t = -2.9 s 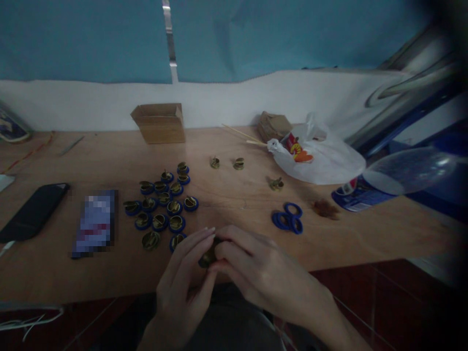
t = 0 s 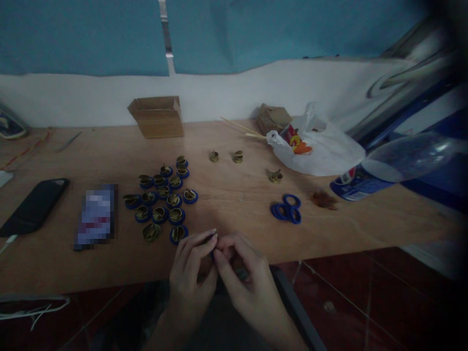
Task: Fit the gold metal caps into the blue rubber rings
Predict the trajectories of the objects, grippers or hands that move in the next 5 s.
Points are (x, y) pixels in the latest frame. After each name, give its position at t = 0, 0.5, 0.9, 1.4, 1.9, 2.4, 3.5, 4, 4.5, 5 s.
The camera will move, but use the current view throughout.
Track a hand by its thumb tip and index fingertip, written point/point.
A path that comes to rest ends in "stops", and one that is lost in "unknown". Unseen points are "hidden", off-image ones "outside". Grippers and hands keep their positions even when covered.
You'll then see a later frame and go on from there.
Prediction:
gold cap in blue ring: (214, 253) (226, 253) (216, 238) (200, 226) (197, 222) stops
gold metal cap: (275, 176) (275, 176) (275, 176) (275, 176) (275, 176) (275, 176) (270, 174) (269, 173) (232, 224) (217, 246)
blue rubber ring: (294, 214) (294, 214) (294, 214) (293, 213) (286, 172) (276, 176) (268, 175) (266, 175) (227, 222) (218, 242)
left hand: (213, 253)/(218, 244) (229, 262)/(222, 239) (218, 248)/(213, 231) (195, 235)/(195, 221) (198, 242)/(207, 236) (197, 245)/(207, 244) (202, 251)/(212, 251) (203, 251)/(213, 251) (214, 239)/(213, 218) (210, 244)/(213, 230)
right hand: (220, 252)/(215, 257) (231, 233)/(229, 249) (248, 218)/(245, 228) (286, 211)/(289, 202) (277, 175)/(282, 166) (281, 170)/(286, 172) (264, 173)/(269, 176) (262, 176)/(265, 173) (241, 233)/(222, 215) (231, 254)/(229, 225)

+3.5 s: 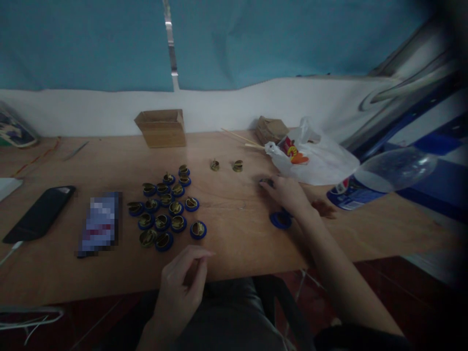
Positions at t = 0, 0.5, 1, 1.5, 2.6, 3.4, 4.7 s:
gold metal cap: (268, 182) (266, 181) (231, 230) (218, 252) (221, 258) (225, 249) (225, 247)
blue rubber ring: (266, 183) (264, 183) (227, 228) (218, 248) (220, 252) (224, 246) (223, 251)
left hand: (203, 258)/(213, 257) (203, 258)/(213, 257) (214, 246)/(213, 225) (211, 251)/(214, 237) (210, 252)/(214, 248) (219, 256)/(218, 237) (230, 265)/(212, 235)
right hand: (263, 182)/(268, 184) (261, 184)/(264, 181) (240, 239)/(223, 222) (231, 261)/(229, 232) (234, 254)/(229, 251) (237, 254)/(232, 234) (238, 258)/(239, 250)

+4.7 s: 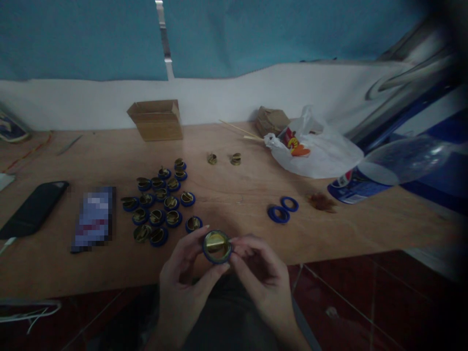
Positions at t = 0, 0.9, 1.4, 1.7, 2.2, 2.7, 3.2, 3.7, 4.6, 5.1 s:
gold metal cap: (216, 245) (198, 240) (195, 241) (197, 243) (198, 242) (203, 248) (208, 252) (209, 262) (202, 259) (205, 253)
blue rubber ring: (216, 248) (198, 242) (195, 243) (197, 244) (198, 244) (201, 249) (204, 253) (208, 263) (197, 264) (207, 254)
small metal pin: hidden hidden hidden hidden (219, 221) (226, 237) (218, 255) hidden hidden hidden
left hand: (224, 261)/(206, 231) (202, 253)/(190, 228) (196, 254)/(187, 229) (198, 255)/(189, 230) (199, 255)/(191, 232) (202, 259)/(200, 239) (206, 263)/(205, 245) (208, 267)/(211, 250) (202, 265)/(204, 243) (195, 271)/(198, 262)
right hand: (233, 255)/(233, 246) (241, 200)/(242, 195) (239, 201)/(241, 195) (237, 202)/(233, 196) (223, 225)/(221, 217) (225, 239)/(227, 244) (218, 253)/(219, 258) (215, 263)/(223, 264) (213, 272)/(213, 281) (216, 264)/(212, 280)

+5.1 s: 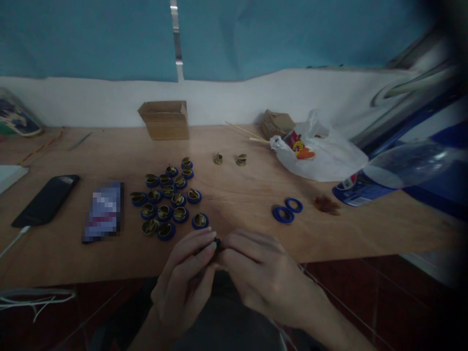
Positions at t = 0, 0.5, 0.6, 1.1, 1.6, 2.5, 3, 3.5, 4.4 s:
gold metal cap: (216, 246) (210, 245) (208, 243) (210, 241) (217, 244) (211, 248) (186, 249) (184, 230) (184, 230)
blue rubber ring: (217, 247) (208, 247) (206, 244) (208, 242) (214, 245) (216, 244) (189, 248) (186, 232) (185, 232)
blue rubber ring: (283, 214) (283, 214) (283, 214) (283, 214) (283, 214) (283, 214) (283, 214) (284, 214) (244, 156)
left hand: (204, 263)/(213, 252) (213, 252)/(207, 233) (212, 249)/(207, 231) (214, 250)/(209, 231) (214, 247)/(221, 231) (214, 248)/(217, 236) (189, 256)/(188, 237) (179, 240)/(179, 225) (224, 249)/(233, 247)
right hand: (227, 256)/(222, 271) (215, 257)/(220, 240) (212, 253)/(224, 238) (214, 243)/(221, 238) (222, 248)/(220, 257) (218, 245)/(221, 252) (243, 228)/(240, 235) (282, 213)/(287, 202) (244, 157)/(243, 154)

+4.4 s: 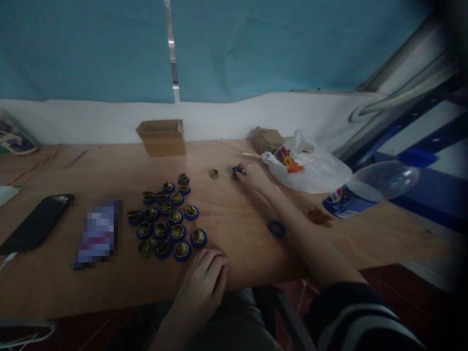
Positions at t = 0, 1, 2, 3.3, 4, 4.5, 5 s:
gold metal cap: (236, 174) (235, 189) (229, 267) (221, 280) (222, 267) (231, 255) (233, 239)
blue rubber ring: (238, 171) (234, 190) (229, 266) (222, 279) (223, 264) (230, 253) (231, 238)
left hand: (222, 268)/(231, 265) (220, 271)/(230, 269) (218, 263)/(222, 252) (214, 271)/(219, 267) (216, 261)/(219, 259) (229, 261)/(228, 246) (230, 244)/(230, 230)
right hand: (238, 172)/(237, 169) (234, 192)/(237, 188) (246, 263)/(238, 249) (233, 275)/(227, 268) (233, 268)/(227, 254) (240, 258)/(236, 243) (243, 243)/(233, 231)

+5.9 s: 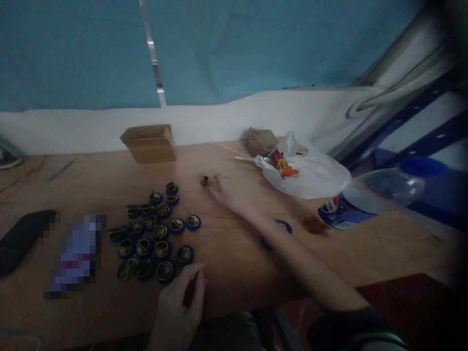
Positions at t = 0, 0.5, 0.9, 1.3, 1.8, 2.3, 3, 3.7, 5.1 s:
gold metal cap: (205, 181) (202, 206) (205, 285) (211, 290) (204, 288) (199, 289) (200, 289) (207, 294) (196, 299)
blue rubber ring: (268, 242) (268, 242) (268, 242) (269, 239) (268, 239) (267, 238) (192, 292) (206, 292) (194, 311)
left hand: (201, 276)/(206, 269) (186, 272)/(191, 261) (197, 282)/(208, 267) (208, 312)/(205, 277) (200, 306)/(198, 275) (189, 302)/(191, 276) (196, 313)/(188, 280) (195, 299)/(196, 284) (183, 311)/(179, 314)
right hand: (212, 188)/(212, 183) (202, 209)/(198, 204) (207, 315)/(200, 286) (270, 237)/(271, 226) (263, 241)/(264, 228) (259, 238)/(265, 227) (193, 312)/(193, 281) (214, 296)/(207, 271) (208, 312)/(202, 312)

